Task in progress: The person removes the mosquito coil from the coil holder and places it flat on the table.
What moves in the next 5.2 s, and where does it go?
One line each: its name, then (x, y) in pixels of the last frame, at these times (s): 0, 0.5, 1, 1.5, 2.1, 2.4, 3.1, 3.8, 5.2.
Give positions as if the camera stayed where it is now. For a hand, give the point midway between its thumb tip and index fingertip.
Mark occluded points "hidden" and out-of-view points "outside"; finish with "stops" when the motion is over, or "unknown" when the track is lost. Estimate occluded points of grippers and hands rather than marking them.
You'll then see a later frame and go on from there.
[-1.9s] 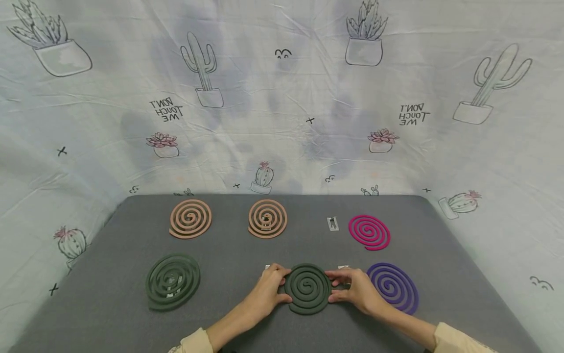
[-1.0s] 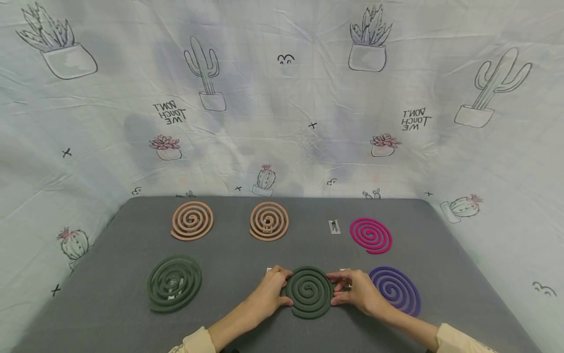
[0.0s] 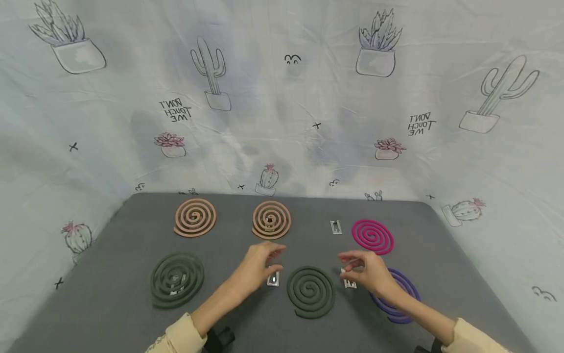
tan mosquito coil: (271, 220) (271, 220) (271, 220) (271, 221) (269, 222) (270, 223) (271, 222) (278, 224) (297, 228)
left hand: (282, 262) (253, 211) (250, 212) (252, 216) (251, 218) (250, 219) (251, 219) (259, 221) (278, 228)
right hand: (337, 271) (305, 226) (296, 219) (286, 222) (284, 224) (282, 225) (284, 224) (291, 224) (310, 227)

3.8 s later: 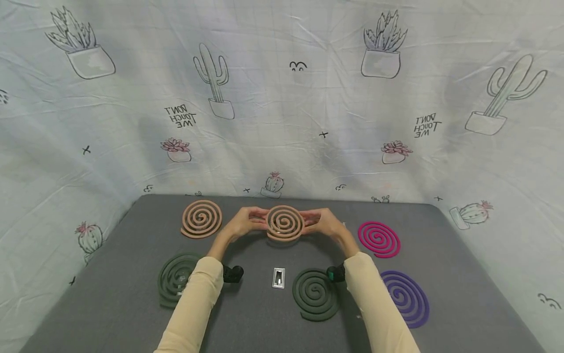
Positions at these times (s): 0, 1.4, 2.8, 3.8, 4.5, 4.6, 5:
tan mosquito coil: (285, 224) (304, 228) (310, 235) (309, 239) stops
left hand: (265, 221) (284, 228) (294, 234) (293, 240) stops
right hand: (297, 224) (317, 227) (325, 236) stops

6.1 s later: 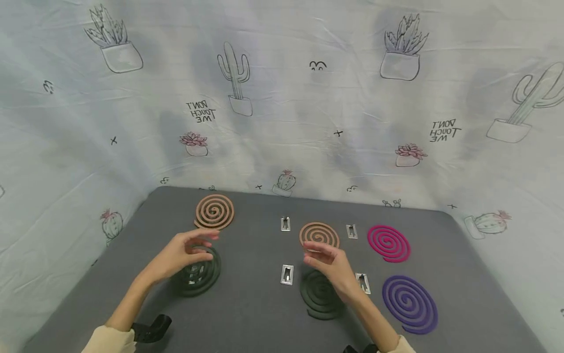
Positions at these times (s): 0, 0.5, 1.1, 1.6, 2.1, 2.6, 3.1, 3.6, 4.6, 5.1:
dark green mosquito coil: (196, 271) (196, 271) (196, 269) (196, 269) (196, 269) (197, 267) (201, 265) (211, 266) (232, 270) (233, 274)
left hand: (212, 247) (173, 257) (175, 263) (173, 265) (173, 265) (174, 262) (176, 261) (184, 263) (206, 267) (208, 272)
right hand: (302, 254) (248, 264) (213, 272) (213, 270) (211, 270) (212, 267) (216, 265) (227, 265) (247, 271) (249, 276)

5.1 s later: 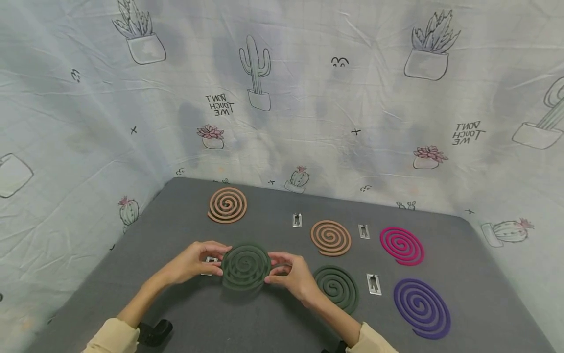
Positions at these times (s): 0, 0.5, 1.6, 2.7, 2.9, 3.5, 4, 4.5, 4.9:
dark green mosquito coil: (246, 267) (245, 271) (246, 278) (247, 279) (247, 279) (248, 279) (248, 279) (251, 284) (251, 284)
left hand: (222, 264) (222, 268) (225, 275) (227, 276) (228, 276) (228, 276) (228, 276) (227, 271) (208, 225)
right hand: (262, 270) (260, 274) (260, 281) (261, 282) (262, 281) (262, 281) (262, 281) (267, 274) (270, 227)

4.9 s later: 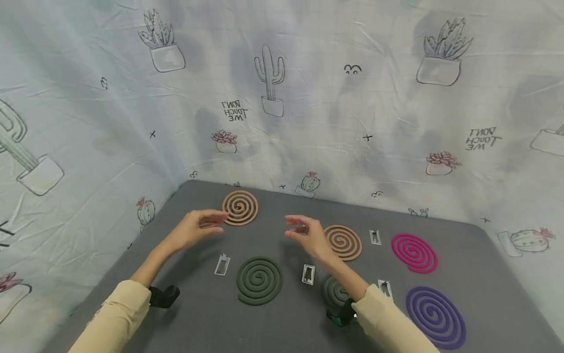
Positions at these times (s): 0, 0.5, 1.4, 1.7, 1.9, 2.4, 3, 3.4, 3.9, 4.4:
tan mosquito coil: (240, 208) (240, 208) (240, 208) (239, 208) (239, 209) (241, 213) (242, 214) (247, 214) (256, 218) (263, 219)
left hand: (221, 225) (214, 203) (221, 203) (220, 205) (220, 206) (221, 211) (220, 212) (225, 214) (234, 219) (244, 218)
right hand: (281, 229) (268, 203) (254, 209) (251, 210) (251, 212) (253, 216) (252, 217) (259, 217) (267, 219) (275, 221)

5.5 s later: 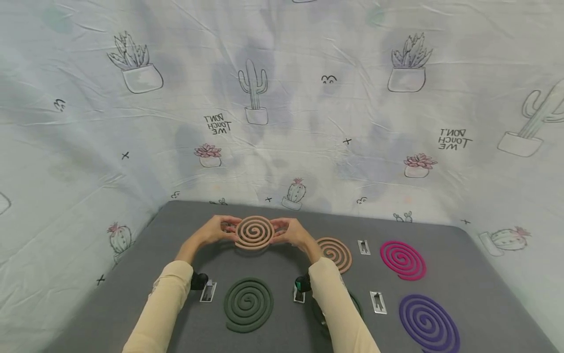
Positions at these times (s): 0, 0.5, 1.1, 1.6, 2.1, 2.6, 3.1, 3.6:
tan mosquito coil: (254, 232) (254, 236) (254, 239) (256, 240) (256, 240) (255, 241) stops
left hand: (236, 231) (236, 234) (237, 238) (238, 239) stops
right hand: (266, 234) (266, 237) (266, 240) (267, 242) stops

